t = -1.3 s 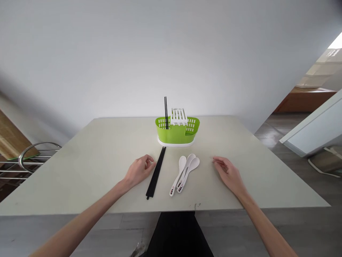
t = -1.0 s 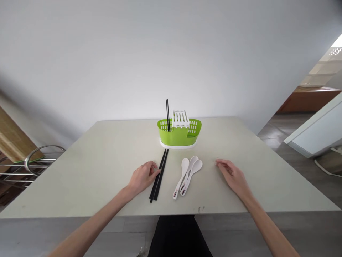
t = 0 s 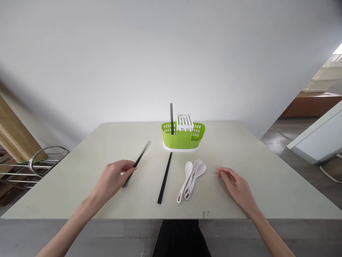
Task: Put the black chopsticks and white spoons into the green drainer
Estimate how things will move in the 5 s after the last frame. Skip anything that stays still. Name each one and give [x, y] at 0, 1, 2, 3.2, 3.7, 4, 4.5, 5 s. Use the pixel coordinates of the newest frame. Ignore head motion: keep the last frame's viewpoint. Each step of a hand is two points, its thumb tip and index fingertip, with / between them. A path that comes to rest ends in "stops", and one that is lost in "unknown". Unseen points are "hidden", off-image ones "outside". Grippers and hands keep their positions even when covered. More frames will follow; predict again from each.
pair of black chopsticks: [136, 163] [148, 169] [145, 135] [169, 118] stops
pair of black chopsticks: [165, 178] [165, 178] [165, 178] [165, 178] [165, 178] [156, 169] [164, 176] [168, 170]
left hand: [133, 169]/[133, 169] [148, 164]/[150, 164] [145, 131]/[145, 134] [171, 120]/[167, 119] [168, 169]/[163, 166] [149, 177]/[153, 178] [168, 173]/[165, 175] [170, 165]/[170, 164]
right hand: [221, 173]/[216, 173] [162, 187]/[155, 191] [199, 181]/[193, 174] [227, 174]/[223, 175] [227, 175]/[223, 175] [227, 177]/[223, 176] [218, 182]/[210, 179] [179, 187]/[167, 186]

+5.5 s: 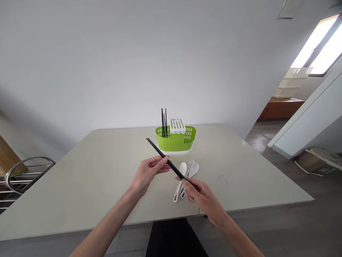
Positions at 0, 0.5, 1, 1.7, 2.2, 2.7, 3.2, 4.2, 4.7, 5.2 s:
pair of black chopsticks: [170, 163] [169, 163] [169, 159] [156, 122] [160, 123] [160, 123] [160, 123] hidden hidden hidden
white spoon: [192, 172] [192, 172] [192, 172] [192, 172] [192, 172] [192, 172] [189, 180] [159, 132] [157, 132] [159, 131]
white spoon: [189, 167] [189, 167] [189, 167] [189, 167] [189, 167] [189, 167] [189, 167] [189, 167] [189, 167] [186, 176]
left hand: [169, 159]/[171, 161] [168, 160]/[171, 159] [165, 151]/[166, 156] [159, 122]/[157, 121] [159, 124]/[157, 123] [137, 151]/[137, 155] [124, 162]/[125, 166] [126, 165]/[127, 168] stops
right hand: [184, 180]/[174, 180] [182, 178]/[174, 177] [183, 176]/[175, 174] [212, 178]/[209, 176] [211, 177]/[209, 177] [201, 169]/[201, 168] [197, 166]/[201, 172] [159, 126]/[162, 128] [154, 132]/[159, 136] [189, 168]/[192, 168]

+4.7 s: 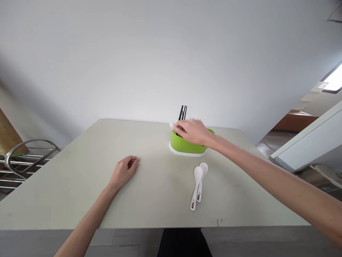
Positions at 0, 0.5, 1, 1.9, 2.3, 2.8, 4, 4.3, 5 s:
white spoon: [202, 179] [201, 178] [205, 179] [211, 132] [177, 121] [172, 128] hidden hidden hidden
white spoon: [197, 186] [197, 186] [197, 186] [197, 186] [197, 186] [197, 186] [190, 188] [189, 137] [173, 129]
right hand: [175, 128]/[179, 133] [205, 170]/[207, 171] [201, 166]/[205, 167] [214, 119]/[219, 128] [181, 116]/[181, 117] [175, 130]/[174, 130] [183, 172]/[183, 174] [192, 127]/[187, 135] [175, 129]/[178, 133]

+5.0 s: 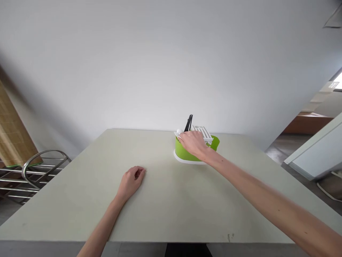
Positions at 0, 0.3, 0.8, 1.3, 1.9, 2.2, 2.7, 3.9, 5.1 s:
green utensil drainer: [194, 149] [194, 149] [194, 149] [194, 149] [197, 146] [196, 146] [206, 145] [219, 144] [219, 144]
left hand: [146, 170]/[145, 174] [146, 170]/[145, 174] [147, 170]/[145, 173] [147, 168]/[145, 172] [148, 168]/[145, 172] [147, 168]/[144, 172] [139, 171]/[136, 174] [132, 170]/[130, 172] [134, 169]/[132, 173]
right hand: [180, 137]/[184, 141] [181, 141]/[184, 142] [206, 174]/[204, 178] [215, 173]/[212, 170] [208, 163]/[209, 148] [209, 163]/[208, 149] [217, 160]/[219, 148] [225, 171]/[230, 165] [224, 164]/[232, 159]

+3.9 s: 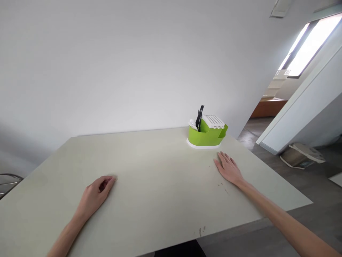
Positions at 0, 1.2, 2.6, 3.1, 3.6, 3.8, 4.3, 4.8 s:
green utensil drainer: [207, 134] [207, 134] [208, 135] [209, 135] [204, 136] [202, 137] [184, 146] [169, 154]
right hand: [216, 160]/[219, 153] [214, 153]/[220, 147] [224, 136]/[223, 135] [222, 137]/[221, 135] unknown

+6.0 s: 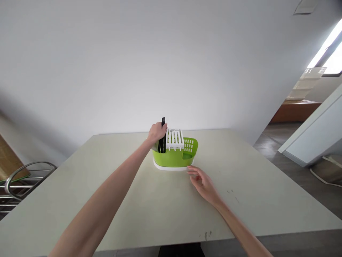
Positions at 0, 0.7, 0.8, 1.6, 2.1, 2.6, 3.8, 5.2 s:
bunch of black chopsticks: [162, 136] [112, 132] [102, 150] [74, 206] [81, 200] stops
bunch of white spoons: [153, 146] [153, 146] [153, 146] [153, 146] [153, 146] [153, 146] [163, 140] [121, 155]
left hand: [169, 124]/[166, 131] [97, 121]/[99, 125] [93, 132]/[92, 136] [99, 172]/[101, 171] [80, 175]/[85, 171] [140, 154]/[136, 152] [163, 142]/[161, 135] [124, 140]/[120, 144]
right hand: [192, 177]/[188, 170] [191, 178]/[188, 176] [190, 179]/[188, 178] [191, 181]/[190, 181] stops

